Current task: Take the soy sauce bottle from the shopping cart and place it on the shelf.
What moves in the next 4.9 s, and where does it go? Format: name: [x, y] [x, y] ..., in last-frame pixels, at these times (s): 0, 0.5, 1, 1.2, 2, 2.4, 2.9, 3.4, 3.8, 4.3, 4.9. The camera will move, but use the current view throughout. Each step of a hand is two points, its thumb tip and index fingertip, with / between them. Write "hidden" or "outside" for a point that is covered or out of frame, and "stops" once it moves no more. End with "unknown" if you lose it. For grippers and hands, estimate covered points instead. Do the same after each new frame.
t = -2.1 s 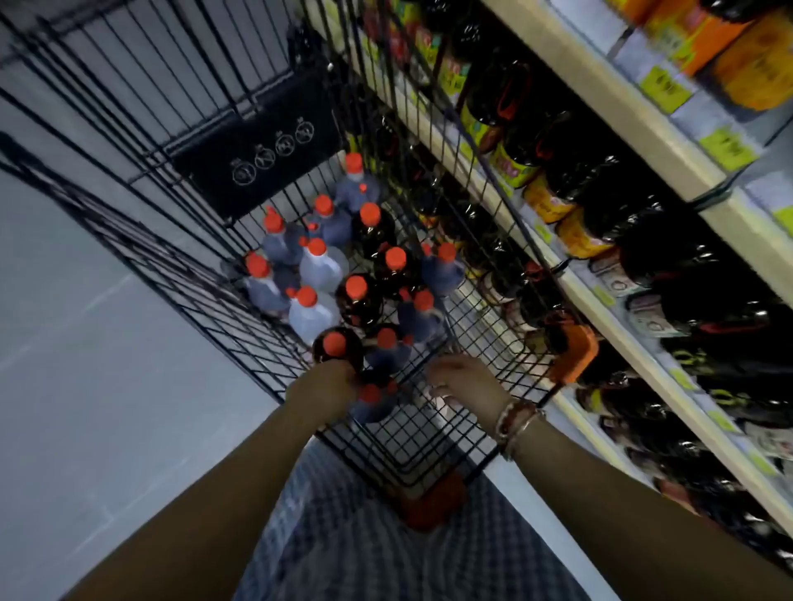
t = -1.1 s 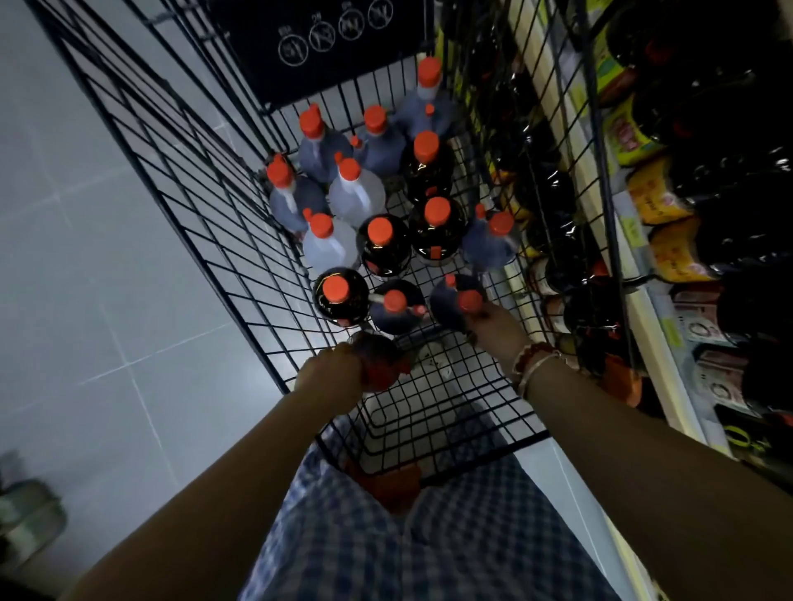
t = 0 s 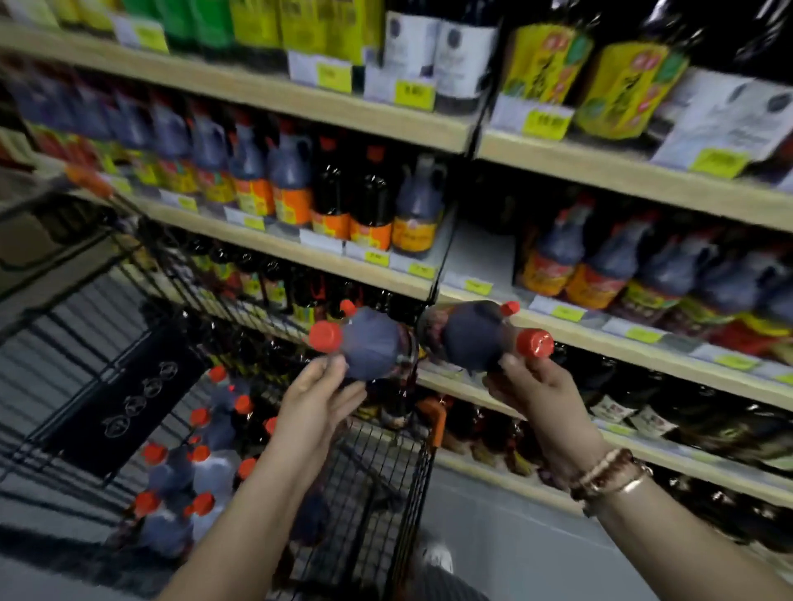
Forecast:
bluish soy sauce jug with red cap and dark red-green label: [369, 344] [448, 248] [459, 226] [457, 229] [463, 220] [465, 214] [464, 207] [463, 218] stops
bluish soy sauce jug with red cap and maroon label: [473, 335] [529, 250] [498, 244] [496, 241] [506, 234] [507, 223] [505, 217] [503, 227] stops
bluish soy sauce jug with red cap and maroon label: [324, 417] [324, 417] [324, 417] [324, 417] [324, 417] [324, 417] [324, 417] [324, 417] [324, 417] [324, 417] [333, 435]
left hand: [340, 358]/[352, 351] [433, 257]/[442, 249] [450, 210]/[456, 217] [451, 202]/[452, 215] [461, 252]/[447, 214] [467, 268]/[465, 226] [465, 255]/[475, 223] [441, 247]/[446, 226] [290, 376]/[294, 362] [268, 503]/[273, 501] [300, 490]/[290, 506]
right hand: [501, 359]/[490, 352] [536, 271]/[532, 264] [513, 238]/[510, 247] [514, 228]/[515, 228] [485, 274]/[494, 241] [484, 264]/[487, 233] [487, 261]/[490, 227] [461, 276]/[453, 251] [351, 401]/[343, 393] [335, 435]/[343, 412] [343, 440]/[346, 444]

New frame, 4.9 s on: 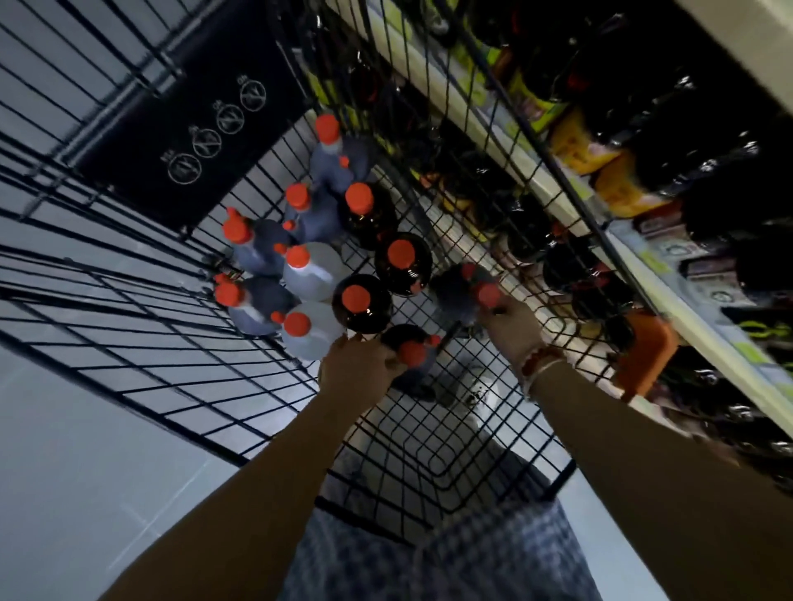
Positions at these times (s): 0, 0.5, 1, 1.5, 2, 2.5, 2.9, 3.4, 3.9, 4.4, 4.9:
bluish soy sauce jug with red cap and dark red-green label: [408, 352] [444, 331] outside outside outside outside outside outside outside outside outside
bluish soy sauce jug with red cap and maroon label: [462, 291] [518, 385] outside outside outside outside outside outside outside outside outside
left hand: [405, 354]/[387, 362] [442, 333]/[447, 358] outside unknown
right hand: [476, 310]/[476, 313] [542, 405]/[550, 421] outside unknown

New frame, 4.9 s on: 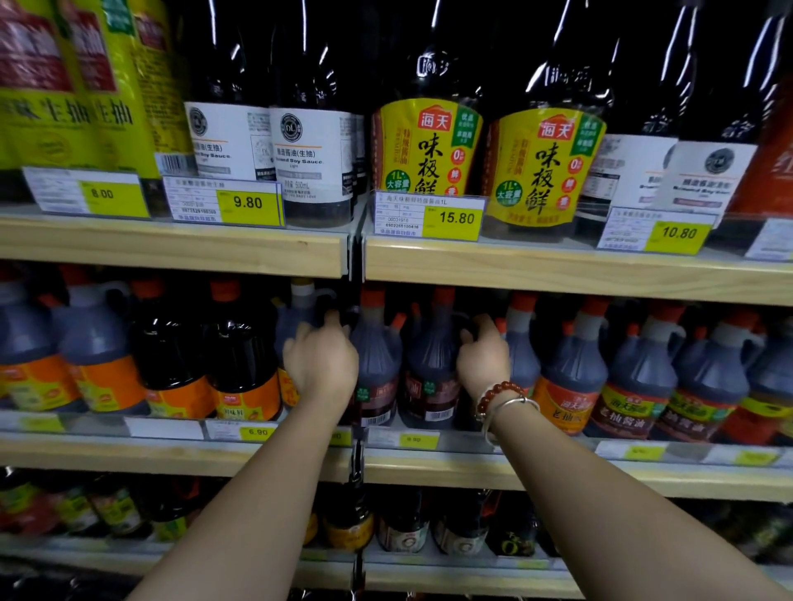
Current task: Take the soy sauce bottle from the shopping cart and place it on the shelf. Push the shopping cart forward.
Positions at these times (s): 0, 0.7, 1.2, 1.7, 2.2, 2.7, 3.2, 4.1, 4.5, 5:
bluish soy sauce jug with red cap and maroon label: [432, 362] [435, 367] [436, 364] [440, 362] [436, 380] stops
left hand: [340, 323]/[327, 310] [378, 397]/[352, 347] [372, 406]/[338, 367] [373, 405]/[342, 384] [326, 462]/[298, 439] outside outside outside outside outside
right hand: [467, 336]/[469, 320] [425, 306]/[441, 307] [453, 340]/[465, 318] [397, 436]/[406, 381] [373, 578]/[359, 522] outside outside outside outside outside

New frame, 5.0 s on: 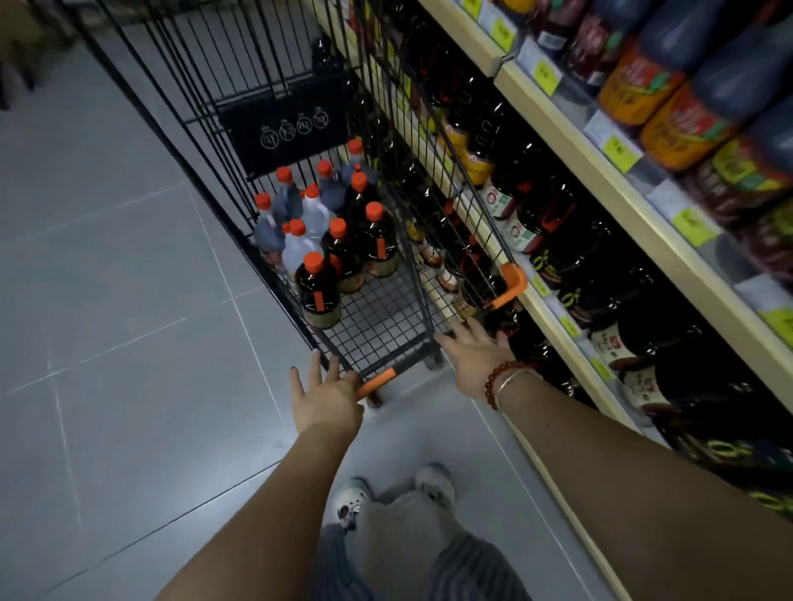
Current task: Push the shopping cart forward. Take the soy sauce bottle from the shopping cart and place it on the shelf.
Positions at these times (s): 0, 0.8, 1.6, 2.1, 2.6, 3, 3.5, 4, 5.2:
black wire shopping cart with orange corners: [328, 223] [365, 284] [443, 429] [533, 537] outside outside [726, 594] stops
glossy black soy sauce bottle with red cap: [318, 289] [318, 289] [318, 289] [318, 289] [318, 289] [318, 289] [318, 289] outside outside
glossy black soy sauce bottle with red cap: [378, 238] [378, 238] [378, 238] [378, 238] [378, 238] [378, 238] [378, 238] [378, 238] outside
left hand: [358, 393]/[357, 372] [412, 484]/[389, 470] outside outside outside outside outside outside outside
right hand: [472, 371]/[436, 328] [514, 469]/[472, 424] outside outside outside outside outside outside outside

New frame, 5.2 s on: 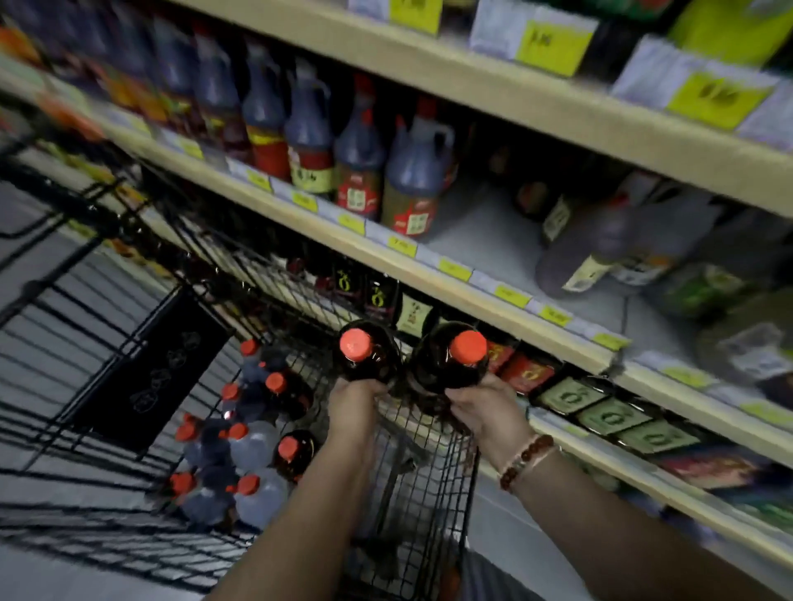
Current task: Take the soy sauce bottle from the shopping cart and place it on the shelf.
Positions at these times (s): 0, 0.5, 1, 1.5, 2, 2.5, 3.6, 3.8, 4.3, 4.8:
glossy black soy sauce bottle with red cap: [365, 354] [445, 228] [478, 201] [471, 198] [467, 203] [476, 189] stops
glossy black soy sauce bottle with red cap: [446, 362] [550, 237] [548, 216] [536, 221] [525, 227] [523, 210] [526, 203] stops
glossy black soy sauce bottle with red cap: [297, 454] [297, 454] [297, 454] [297, 454] [297, 454] [297, 454] [297, 454] [297, 453] [297, 450] [301, 437]
left hand: [391, 386]/[379, 377] [448, 288]/[448, 255] [476, 222]/[475, 223] [477, 241]/[453, 203] [478, 271]/[468, 236] [480, 249]/[482, 209] [369, 357]/[364, 327] [300, 431]/[277, 396] [258, 478]/[251, 458] [292, 453]/[272, 432]
right hand: [442, 392]/[441, 369] [519, 288]/[537, 256] [527, 240]/[532, 240] [517, 275]/[522, 253] [486, 285]/[496, 248] [488, 262]/[493, 233] [391, 362]/[391, 331] [337, 415]/[333, 390] [293, 460]/[303, 439] [299, 441]/[310, 398]

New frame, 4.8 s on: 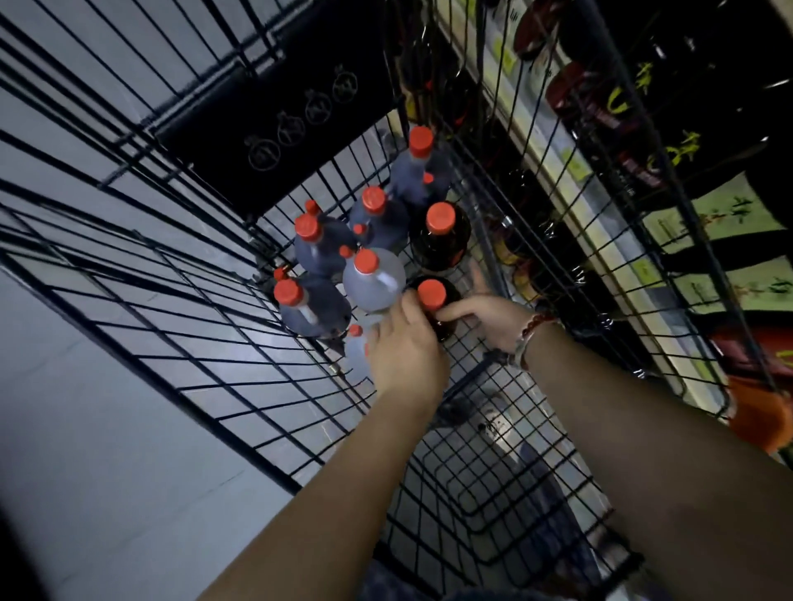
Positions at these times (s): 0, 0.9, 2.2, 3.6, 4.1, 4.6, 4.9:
glossy black soy sauce bottle with red cap: [432, 306] [458, 314] hidden hidden outside outside hidden
glossy black soy sauce bottle with red cap: [440, 234] [512, 348] hidden hidden hidden hidden hidden
left hand: [422, 334]/[407, 290] [481, 323]/[459, 324] unknown
right hand: [432, 317]/[461, 260] [498, 359]/[500, 345] unknown

